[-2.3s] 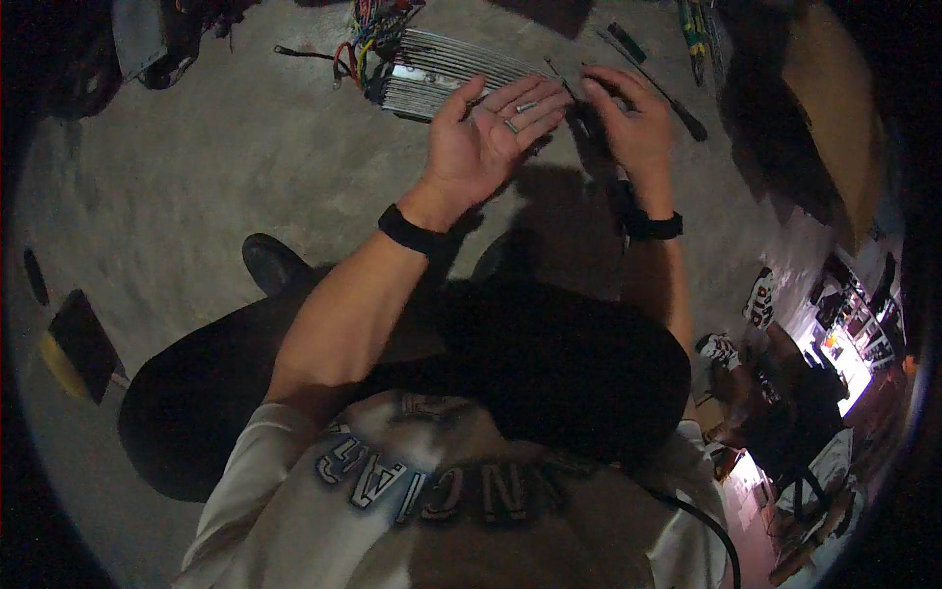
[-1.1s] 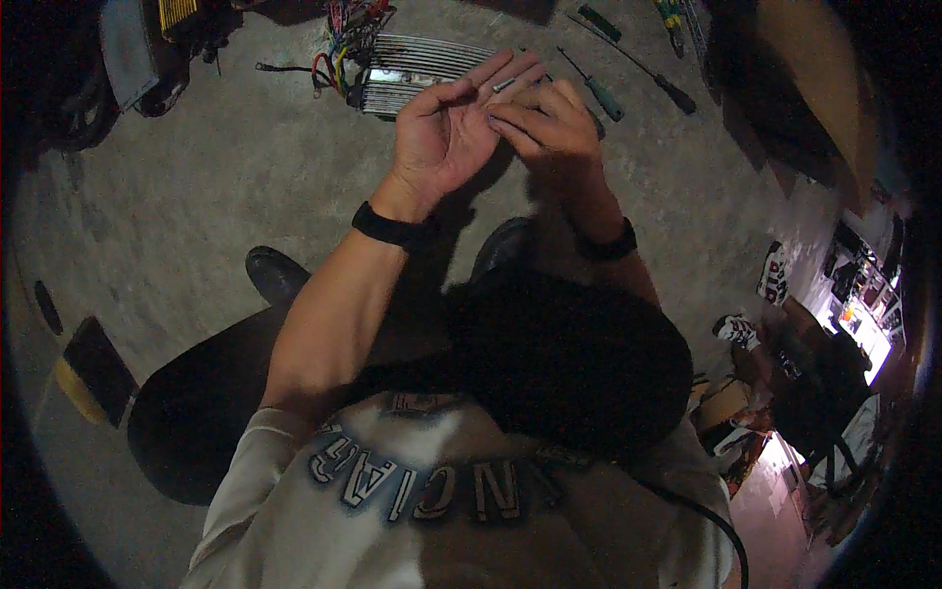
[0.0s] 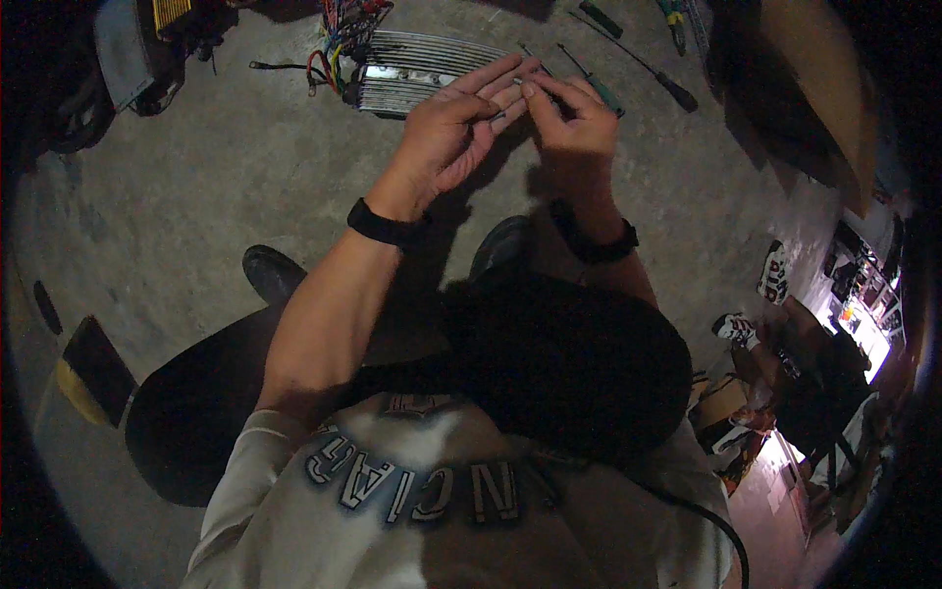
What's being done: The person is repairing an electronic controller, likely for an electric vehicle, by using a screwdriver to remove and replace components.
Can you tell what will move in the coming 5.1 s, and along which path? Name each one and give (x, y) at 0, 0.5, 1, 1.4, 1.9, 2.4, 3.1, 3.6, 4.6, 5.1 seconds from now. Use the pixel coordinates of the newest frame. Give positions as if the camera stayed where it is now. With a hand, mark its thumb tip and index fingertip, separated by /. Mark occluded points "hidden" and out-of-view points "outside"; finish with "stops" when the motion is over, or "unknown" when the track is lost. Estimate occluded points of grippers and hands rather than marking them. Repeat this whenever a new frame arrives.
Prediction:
dark gray-handled screwdriver: (536, 62) (536, 62) (536, 62) (566, 92) (583, 95) (540, 95) (518, 84) (477, 78) (576, 113) (570, 114)
small silver bolt: (517, 82) (528, 87) (500, 96) hidden hidden hidden hidden hidden hidden hidden
left hand: (497, 102)/(517, 61) (508, 88)/(514, 75) (486, 98)/(490, 93) (438, 89)/(446, 88) (461, 91)/(446, 86) (474, 97)/(458, 84) (477, 93)/(463, 82) (479, 91)/(468, 80) (479, 100)/(466, 90) (466, 96)/(454, 87)
right hand: (528, 92)/(529, 80) (549, 83)/(527, 91) (516, 97)/(505, 104) (575, 110)/(591, 97) (582, 115)/(598, 102) (576, 129)/(582, 102) (560, 108)/(563, 78) (523, 108)/(529, 96) (598, 121)/(608, 107) (597, 97)/(612, 85)

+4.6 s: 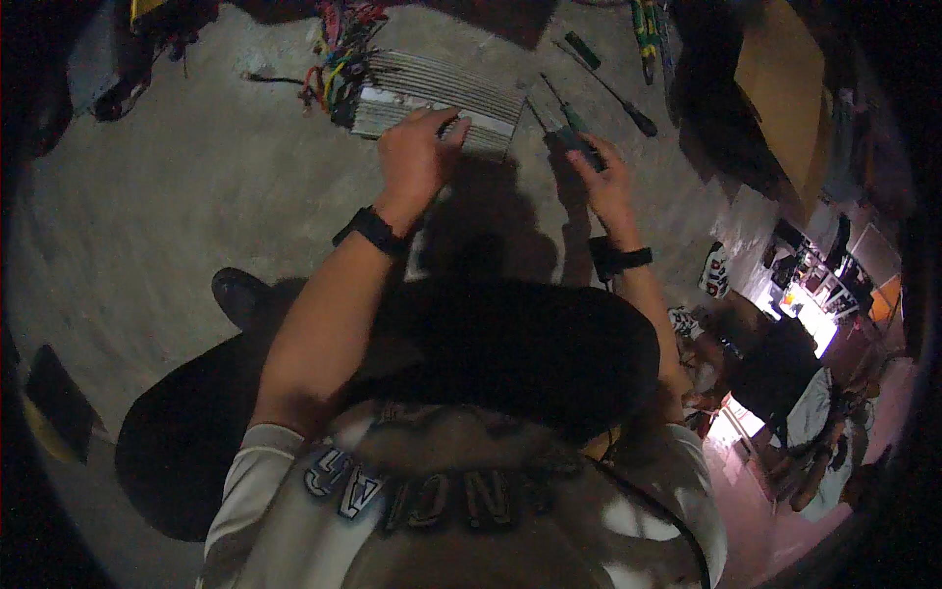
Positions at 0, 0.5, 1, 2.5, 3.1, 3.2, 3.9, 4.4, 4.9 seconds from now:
teal green-handled screwdriver: (571, 118) (564, 112) (551, 116) (516, 130) (510, 124) (503, 128) (506, 123) (499, 123) (496, 129)
right hand: (574, 151)/(582, 137) (569, 123)/(583, 111) (568, 140)/(571, 110) (546, 151)/(526, 122) (554, 152)/(518, 120) (546, 153)/(512, 124) (534, 142)/(526, 122) (522, 139)/(523, 130) (521, 143)/(521, 130)

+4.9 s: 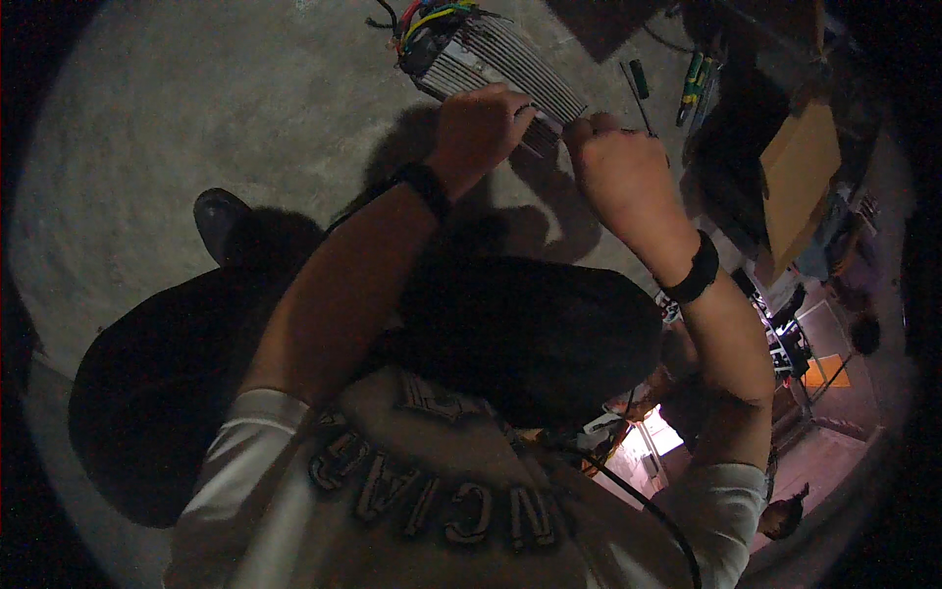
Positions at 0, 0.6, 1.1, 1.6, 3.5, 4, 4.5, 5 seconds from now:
teal green-handled screwdriver: (564, 130) (562, 133) (567, 128) (556, 120) (639, 95) (590, 127) (593, 146) (593, 146)
left hand: (534, 112)/(523, 106) (531, 116)/(526, 106) (532, 114)/(529, 102) (526, 106)/(521, 96) (526, 111)/(516, 93) (474, 73)/(464, 59) (474, 88)/(467, 75) (470, 88)/(462, 73)
right hand: (581, 149)/(583, 138) (570, 141)/(582, 141) (570, 126)/(587, 141) (580, 135)/(580, 124) (606, 115)/(611, 115) (590, 132)/(598, 127) (546, 103)/(550, 85) (508, 101)/(505, 86)

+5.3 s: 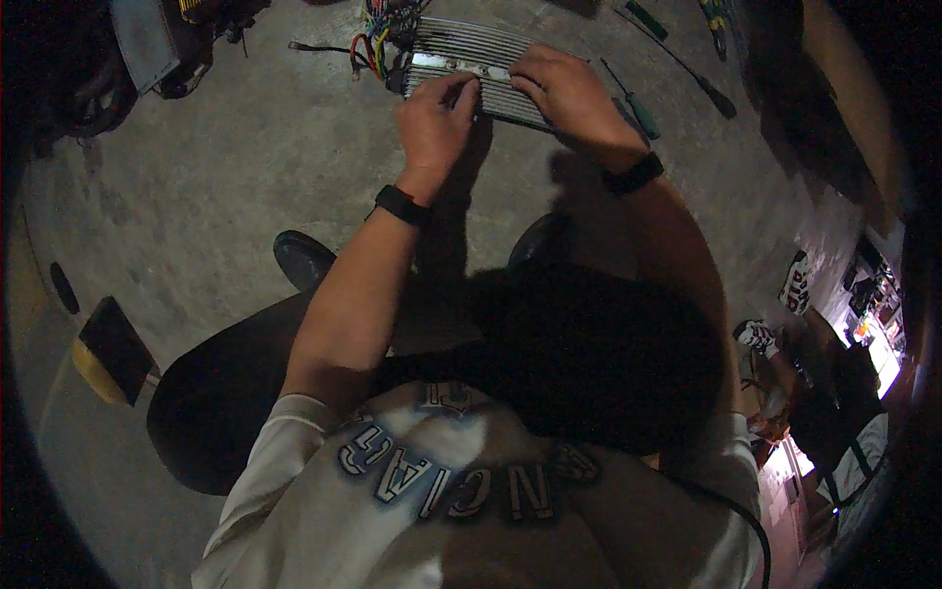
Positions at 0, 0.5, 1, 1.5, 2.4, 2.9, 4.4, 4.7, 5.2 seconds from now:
dark gray-handled screwdriver: (621, 109) (621, 109) (604, 94) (615, 102) (537, 68) (509, 63) (499, 41) (658, 94) (604, 109)
left hand: (476, 86)/(466, 77) (474, 90)/(463, 80) (474, 73)/(469, 64) (477, 76)/(470, 66) (479, 78)/(473, 71) (480, 77)/(476, 70) (465, 74)/(459, 68) (456, 66)/(443, 58) (453, 67)/(435, 57)
right hand: (515, 83)/(513, 73) (508, 87)/(509, 75) (613, 113)/(626, 104) (620, 121)/(636, 109) (575, 78)/(582, 57) (567, 82)/(559, 48) (561, 62)/(568, 38) (676, 113)/(681, 114) (610, 127)/(623, 114)

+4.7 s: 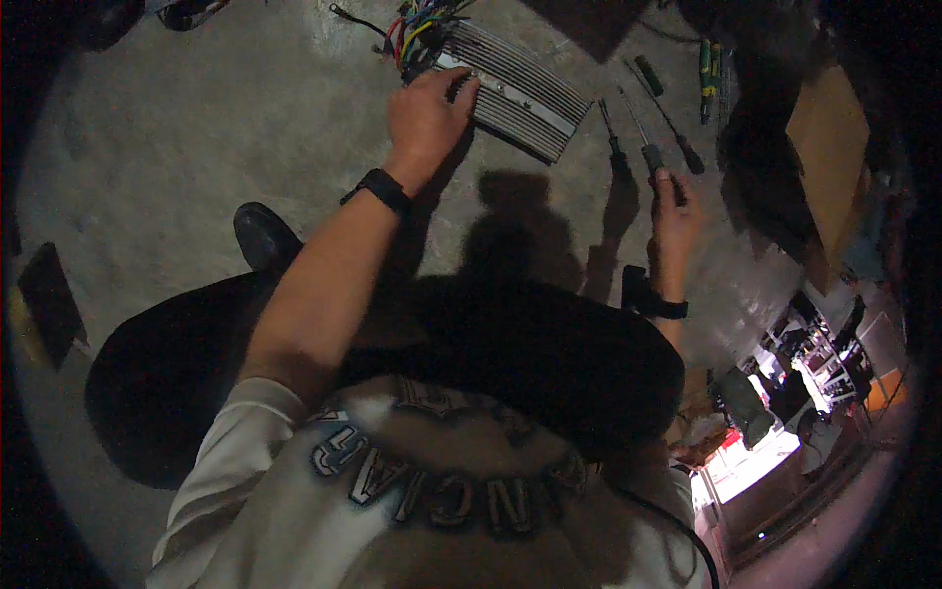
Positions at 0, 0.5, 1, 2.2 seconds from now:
dark gray-handled screwdriver: (652, 156) (595, 155) (593, 163) (593, 163)
teal green-handled screwdriver: (617, 153) (617, 153) (635, 136) (492, 87)
left hand: (474, 84)/(462, 72) (470, 83)/(453, 69) (456, 83)/(446, 68) (462, 86)/(441, 65)
right hand: (658, 172)/(660, 173) (591, 169)/(604, 160) (623, 147)/(639, 137) (544, 106)/(546, 83)

